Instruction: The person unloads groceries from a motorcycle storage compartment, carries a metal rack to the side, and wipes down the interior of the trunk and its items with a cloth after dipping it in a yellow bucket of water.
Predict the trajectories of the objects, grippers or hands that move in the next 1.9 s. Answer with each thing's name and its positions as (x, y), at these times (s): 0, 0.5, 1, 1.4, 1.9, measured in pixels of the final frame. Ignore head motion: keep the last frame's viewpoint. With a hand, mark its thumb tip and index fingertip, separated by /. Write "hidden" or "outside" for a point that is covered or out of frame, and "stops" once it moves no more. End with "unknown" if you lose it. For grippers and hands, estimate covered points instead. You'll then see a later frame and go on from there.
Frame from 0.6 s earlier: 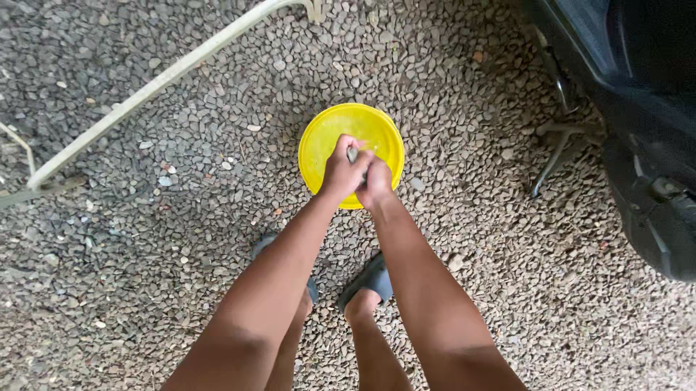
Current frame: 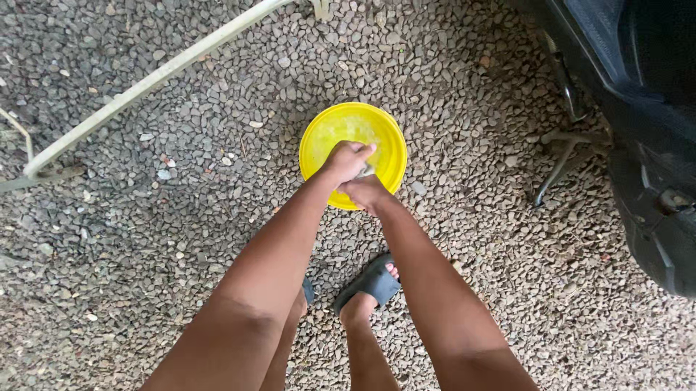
gray-beige cleaning cloth: (363, 172) (363, 171) outside outside hidden
left hand: (372, 147)/(370, 153) (364, 146)/(359, 161) (483, 379)/(482, 346) outside unknown
right hand: (337, 190)/(340, 185) (339, 184)/(343, 171) (571, 389)/(559, 378) outside unknown

